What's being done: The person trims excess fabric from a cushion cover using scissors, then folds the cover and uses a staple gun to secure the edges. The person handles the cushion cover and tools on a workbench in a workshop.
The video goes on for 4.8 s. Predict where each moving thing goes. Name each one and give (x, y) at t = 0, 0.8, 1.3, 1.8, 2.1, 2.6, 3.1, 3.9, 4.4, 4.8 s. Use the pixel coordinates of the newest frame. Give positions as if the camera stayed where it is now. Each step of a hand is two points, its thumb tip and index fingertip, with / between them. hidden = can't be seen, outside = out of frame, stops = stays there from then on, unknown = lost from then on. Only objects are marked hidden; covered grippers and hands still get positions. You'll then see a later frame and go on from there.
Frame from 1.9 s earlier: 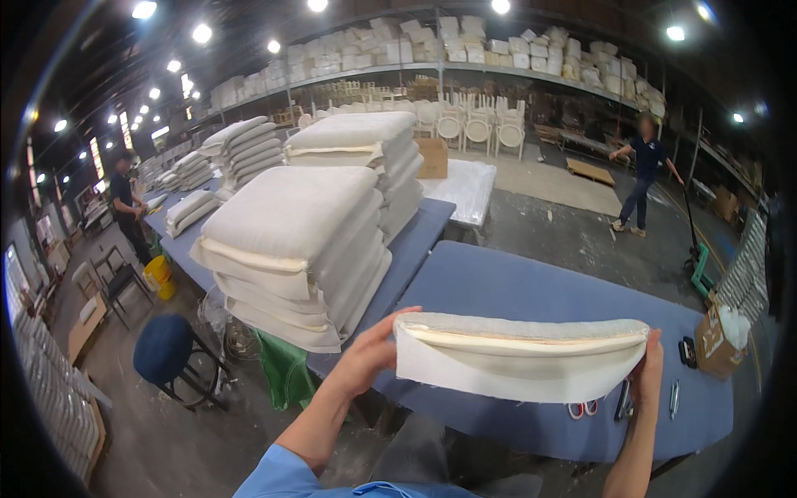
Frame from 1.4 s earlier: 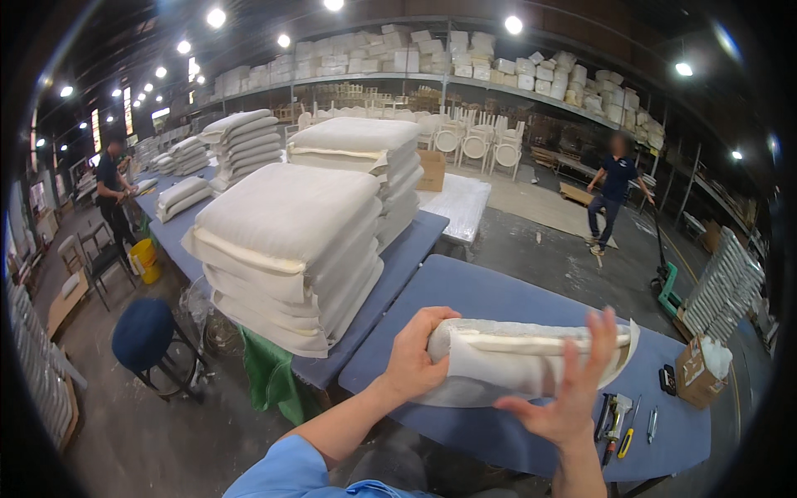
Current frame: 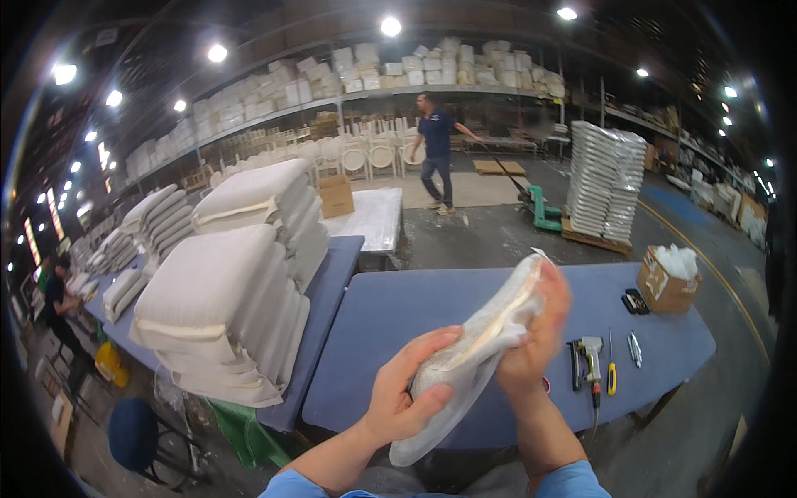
light grey fabric-covered cushion: (473, 355) (470, 333) (504, 335) (543, 363) (551, 363) (524, 346) (508, 351) (574, 312) (561, 305) (554, 319)
red-handled scissors: (543, 383) (543, 383) (543, 383) (518, 376) (548, 353) stops
left hand: (448, 388)/(447, 335) (506, 400)/(523, 370) (519, 332)/(517, 274) (503, 357)/(513, 334) (521, 353)/(513, 337) (506, 337)/(487, 325) (558, 322)/(545, 336) (572, 332)/(593, 324) (587, 283)/(591, 298) (602, 325)/(590, 356)
right hand: (522, 327)/(539, 278) (484, 339)/(467, 328) (494, 354)/(476, 353) (515, 389)/(521, 375) (549, 352)/(552, 349) (580, 346)/(556, 364) (579, 340)/(563, 353) (604, 309)/(576, 342) (579, 314)/(567, 347) (576, 301)/(573, 337)

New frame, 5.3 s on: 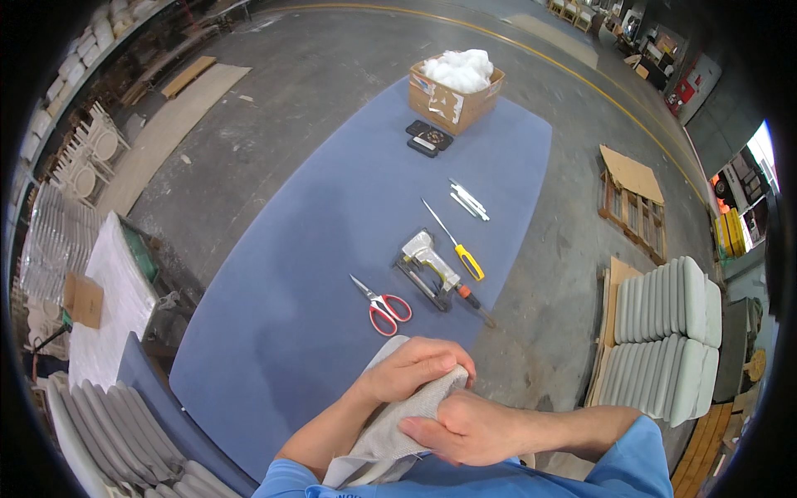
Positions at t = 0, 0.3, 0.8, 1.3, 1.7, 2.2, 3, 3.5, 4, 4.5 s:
light grey fabric-covered cushion: (396, 421) (398, 414) (390, 395) (381, 393) (375, 395) (376, 400) (385, 402) (388, 396) stops
left hand: (456, 359)/(469, 376) (463, 357)/(468, 377) (447, 337)/(444, 372) (410, 348)/(416, 345) (398, 365)/(410, 362) (401, 366)/(410, 370) (415, 376)/(409, 377) (416, 379)/(430, 365) (412, 379)/(425, 369) (412, 358)/(418, 363)
right hand: (403, 422)/(444, 456) (403, 423)/(451, 456) (391, 441)/(403, 441) (390, 434)/(364, 431) (379, 430)/(356, 426) (378, 429)/(359, 424) (399, 447)/(370, 425) (400, 453)/(366, 429) (404, 459)/(363, 428) (405, 457)/(373, 440)

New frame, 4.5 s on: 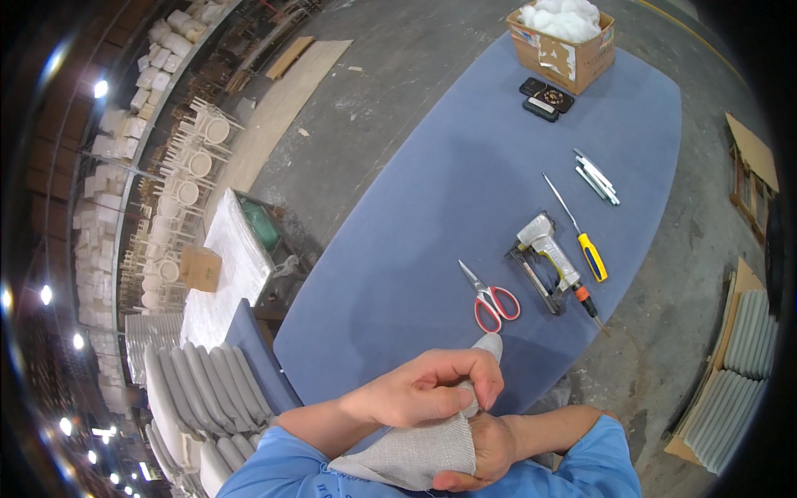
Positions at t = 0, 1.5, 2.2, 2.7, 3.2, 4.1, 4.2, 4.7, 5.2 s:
light grey fabric-covered cushion: (436, 426) (450, 420) (452, 426) (473, 427) (469, 420) (468, 405) (467, 403) (466, 398) (457, 404)
left hand: (468, 402)/(478, 405) (475, 428)/(488, 414) (485, 420)/(502, 399) (505, 438)/(516, 420) (500, 426)/(512, 409) (504, 435)/(512, 415) (504, 434)/(513, 411) (493, 423)/(511, 396) (490, 403)/(493, 348)
right hand: (436, 486)/(413, 462) (458, 488)/(431, 465) (467, 448)/(466, 440) (494, 476)/(493, 467) (490, 460)/(483, 450) (488, 454)/(486, 455) (488, 450)/(486, 450) (481, 440)/(482, 439) (476, 425)/(480, 422)

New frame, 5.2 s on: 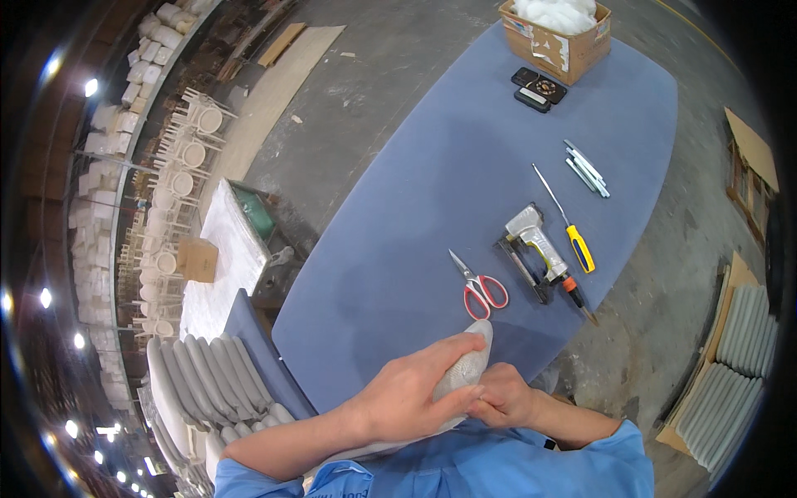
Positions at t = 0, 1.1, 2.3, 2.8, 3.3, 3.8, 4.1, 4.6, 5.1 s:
light grey fabric-covered cushion: (442, 392) (425, 397) (420, 406) (419, 414) (414, 413) (407, 411) (408, 416) (406, 408) (397, 414)
silver pneumatic staple gun: (533, 250) (530, 248) (521, 412) (515, 428) (514, 429) (525, 438) (526, 437) (519, 415) (536, 268)
left hand: (472, 392)/(476, 340) (464, 380)/(461, 336) (454, 376)/(461, 335) (458, 384)/(464, 341) (458, 386)/(461, 343) (469, 393)/(464, 353) (472, 392)/(465, 356) (458, 380)/(451, 339) (453, 391)/(446, 341)
right hand: (460, 411)/(465, 408) (532, 249)/(544, 234) (498, 440)/(507, 373) (487, 451)/(498, 389) (482, 452)/(500, 391) (492, 454)/(506, 400) (493, 455)/(507, 402) (496, 444)/(510, 384) (516, 256)/(520, 251)

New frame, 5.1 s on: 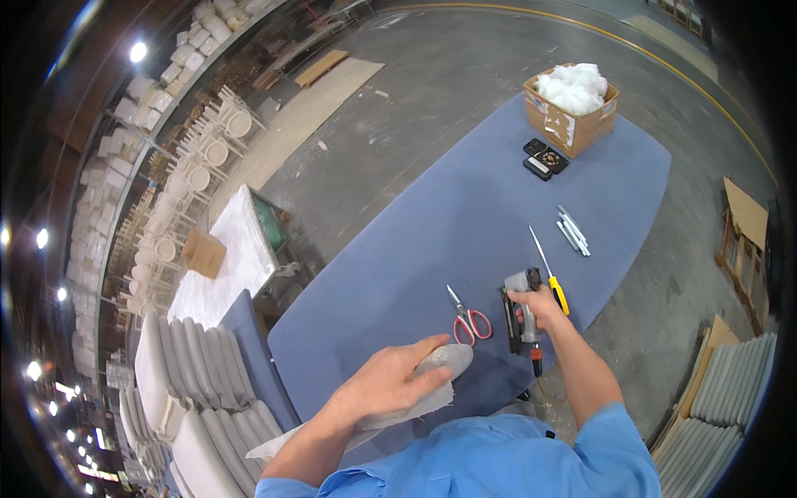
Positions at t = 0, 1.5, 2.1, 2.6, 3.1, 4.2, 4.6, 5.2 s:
light grey fabric-covered cushion: (398, 392) (344, 399) (335, 374) (374, 348) (399, 390) (451, 408) (456, 403) (470, 426)
left hand: (448, 374)/(446, 340) (294, 446)/(287, 416) (311, 443)/(301, 426) (375, 445)/(350, 387) (386, 427)/(404, 393) (483, 443)/(476, 375) (484, 438)/(454, 420) (482, 468)/(453, 452)
right hand: (507, 294)/(512, 291) (448, 258)/(441, 291) (387, 221)/(385, 224) (402, 304)/(392, 296) (499, 447)/(488, 411) (471, 418)/(468, 379) (470, 419)/(469, 380) (497, 435)/(488, 400)

